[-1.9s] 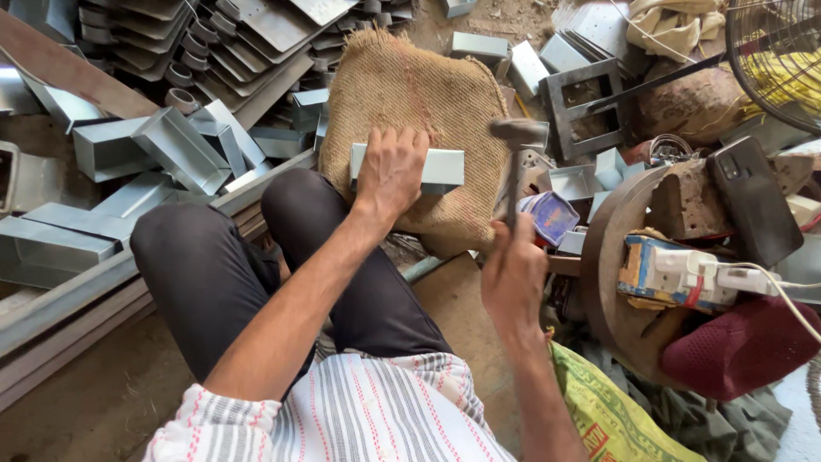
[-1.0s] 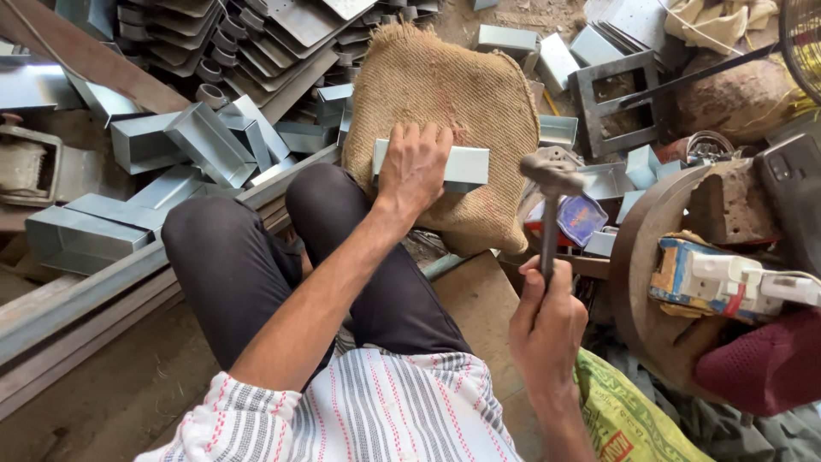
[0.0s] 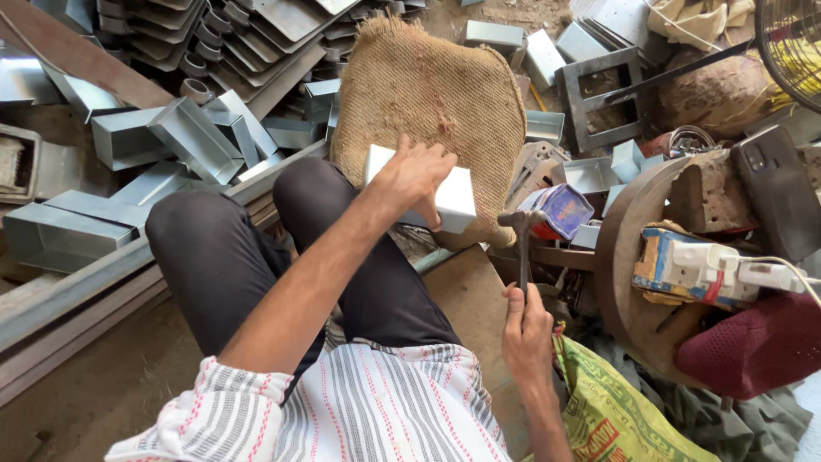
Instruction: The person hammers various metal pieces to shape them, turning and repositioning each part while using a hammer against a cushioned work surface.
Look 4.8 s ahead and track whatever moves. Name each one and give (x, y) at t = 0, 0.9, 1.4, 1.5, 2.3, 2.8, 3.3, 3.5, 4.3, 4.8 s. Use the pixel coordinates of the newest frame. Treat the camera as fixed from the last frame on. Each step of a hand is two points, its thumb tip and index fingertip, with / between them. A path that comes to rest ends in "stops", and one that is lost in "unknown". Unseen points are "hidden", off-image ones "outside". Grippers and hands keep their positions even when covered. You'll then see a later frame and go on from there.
ball-peen hammer: (523, 250) (554, 223) (487, 198) (551, 198) (527, 236) (538, 203) (538, 163) (505, 169) (613, 142) (530, 215)
open rectangular sheet-metal box: (421, 189) (435, 149) (444, 146) (444, 147) (443, 148) (434, 155) (428, 134) (430, 140) (425, 138) (433, 162)
left hand: (432, 230)/(446, 166) (448, 199)/(417, 110) (456, 196)/(424, 108) (457, 197)/(422, 104) (461, 201)/(425, 103) (456, 156)/(452, 139) (449, 103)/(432, 133) (451, 107)/(434, 137) (442, 102)/(424, 136) (448, 165)/(446, 145)
right hand: (517, 288)/(508, 296) (547, 268)/(538, 273) (501, 247)/(505, 254) (540, 262)/(531, 260) (523, 279)/(511, 295) (531, 256)/(554, 206) (519, 216)/(548, 177) (498, 215)/(521, 172) (557, 197)/(614, 173) (520, 256)/(539, 218)

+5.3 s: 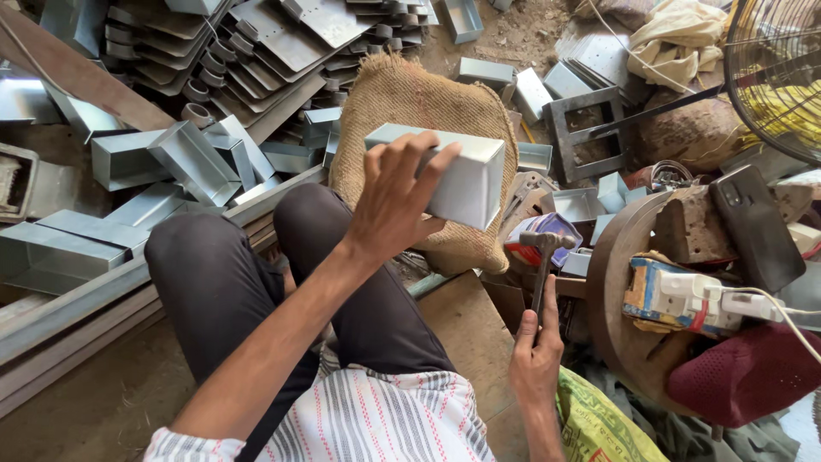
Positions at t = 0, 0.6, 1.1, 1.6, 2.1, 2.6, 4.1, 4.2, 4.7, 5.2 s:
ball-peen hammer: (541, 269) (530, 255) (534, 141) (496, 143) (469, 162) (536, 239) (477, 237) (475, 233) (511, 237) (496, 236)
open rectangular sheet-metal box: (443, 169) (432, 195) (435, 189) (437, 187) (433, 188) (436, 169) (416, 173) stops
left hand: (447, 225)/(454, 148) (430, 244)/(420, 160) (432, 237)/(425, 150) (431, 238)/(425, 151) (429, 237)/(423, 151) (431, 208)/(427, 127) (431, 205)/(429, 165) (430, 197)/(432, 164) stops
right hand: (530, 308)/(555, 277) (522, 302)/(547, 263) (532, 211)/(555, 154) (504, 208)/(503, 148) (491, 232)/(486, 171) (529, 295)/(545, 252) (475, 287)/(488, 244) (480, 282)/(492, 238) (501, 281)/(526, 244) (490, 281)/(508, 243)

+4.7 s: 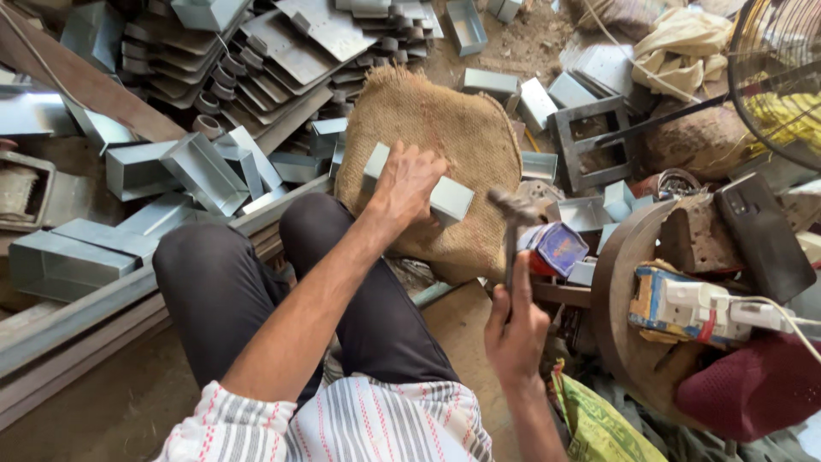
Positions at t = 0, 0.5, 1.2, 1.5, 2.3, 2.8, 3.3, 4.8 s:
ball-peen hammer: (511, 244) (496, 243) (510, 233) (680, 356) (518, 273) (519, 270) (513, 263) (582, 246)
open rectangular sheet-metal box: (418, 184) (420, 181) (420, 181) (420, 180) (416, 207) (418, 218) (415, 189) (408, 195)
left hand: (430, 209)/(435, 172) (430, 204)/(434, 170) (434, 203)/(431, 171) (424, 197)/(430, 168) (418, 225)/(443, 159) (429, 237)/(430, 185) (430, 240)/(433, 168) (448, 226)/(426, 174)
right hand: (501, 287)/(526, 250) (491, 287)/(508, 249) (506, 273)/(501, 276) (590, 342)/(583, 325) (508, 308)/(499, 314) (511, 305)/(501, 311) (507, 296)/(499, 302) (553, 280)/(539, 284)

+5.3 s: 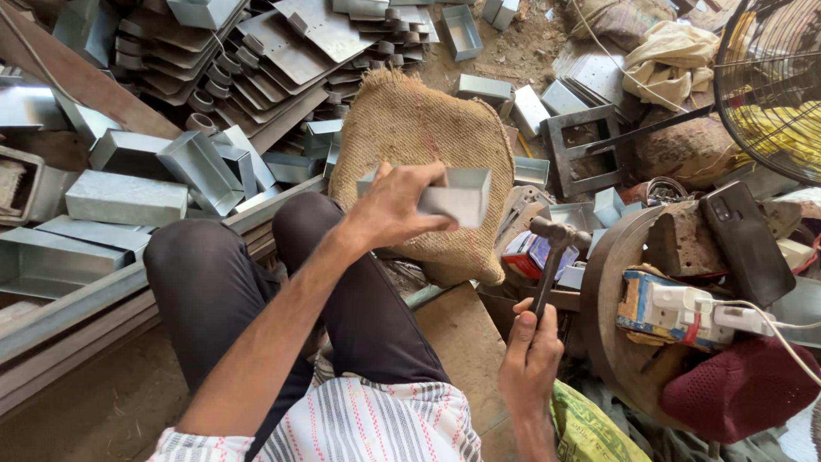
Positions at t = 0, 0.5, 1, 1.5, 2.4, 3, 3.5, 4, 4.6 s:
ball-peen hammer: (549, 269) (502, 265) (478, 246) (488, 246) (499, 238) (681, 313) (693, 286) (512, 259) (521, 284)
open rectangular sheet-metal box: (430, 195) (437, 180) (437, 179) (439, 180) (443, 181) (445, 181) (446, 176) (440, 161) (416, 181)
left hand: (455, 231)/(444, 198) (456, 218)/(450, 206) (458, 220)/(456, 202) (459, 219)/(454, 202) (461, 221)/(460, 202) (462, 221)/(459, 204) (462, 214)/(459, 197) (460, 201)/(454, 188) (444, 203)/(448, 167)
right hand: (528, 310)/(515, 316) (501, 306)/(499, 303) (486, 292)/(493, 286) (483, 289)/(488, 287) (490, 284)/(488, 284) (548, 294)/(541, 289) (586, 302)/(576, 299) (500, 301)/(491, 310) (511, 321)/(500, 335)

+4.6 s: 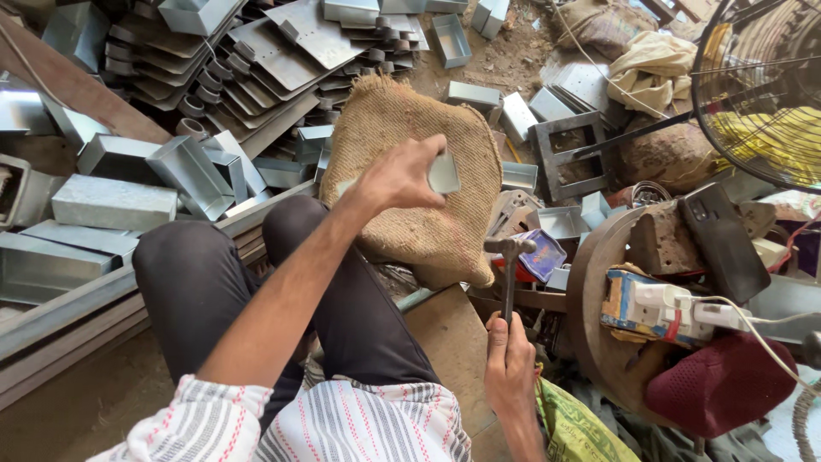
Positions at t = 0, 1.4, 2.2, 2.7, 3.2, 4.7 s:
ball-peen hammer: (509, 280) (502, 241) (489, 289) (480, 279) (557, 272) (475, 226)
open rectangular sheet-metal box: (404, 180) (393, 193) (392, 197) (399, 204) (397, 207) (412, 185)
left hand: (432, 202)/(436, 166) (420, 218)/(440, 179) (437, 218)/(430, 207) (422, 175)/(413, 153) (405, 172)/(403, 173) (380, 187)/(389, 153)
right hand: (500, 316)/(490, 331) (493, 281)/(483, 275) (484, 323)/(478, 332) (478, 314)/(474, 321) (518, 311)/(511, 311) (474, 267)/(476, 271)

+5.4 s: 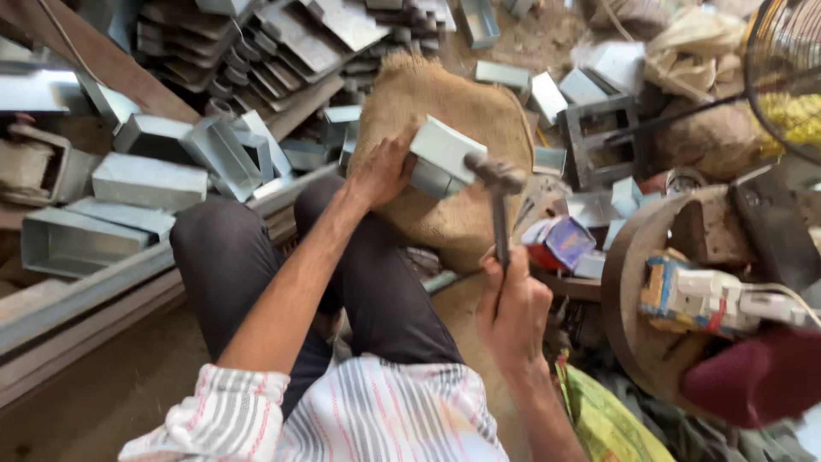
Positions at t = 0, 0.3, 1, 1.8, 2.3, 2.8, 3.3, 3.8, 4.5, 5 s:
ball-peen hammer: (499, 216) (583, 247) (502, 262) (535, 264) (593, 281) (531, 292) (524, 271) (493, 225) (572, 231) (567, 228)
open rectangular sheet-metal box: (444, 158) (440, 159) (450, 170) (457, 183) (451, 183) (455, 176) (461, 159) (469, 162) (468, 165) (468, 177)
left hand: (410, 156)/(419, 114) (411, 156)/(416, 112) (429, 184)/(420, 132) (442, 230)/(479, 177) (449, 238)/(492, 162) (442, 226)/(494, 160) (484, 205)/(441, 129) (481, 206)/(439, 131) (479, 207)/(441, 134) (489, 218)/(447, 130)
right hand: (488, 264)/(486, 265) (531, 272)/(533, 266) (493, 299)/(486, 304) (521, 298)/(510, 304) (555, 308)/(546, 309) (520, 322)/(509, 329) (521, 307)/(516, 314) (507, 275)/(516, 268) (543, 269)/(540, 268) (544, 265)/(533, 264)

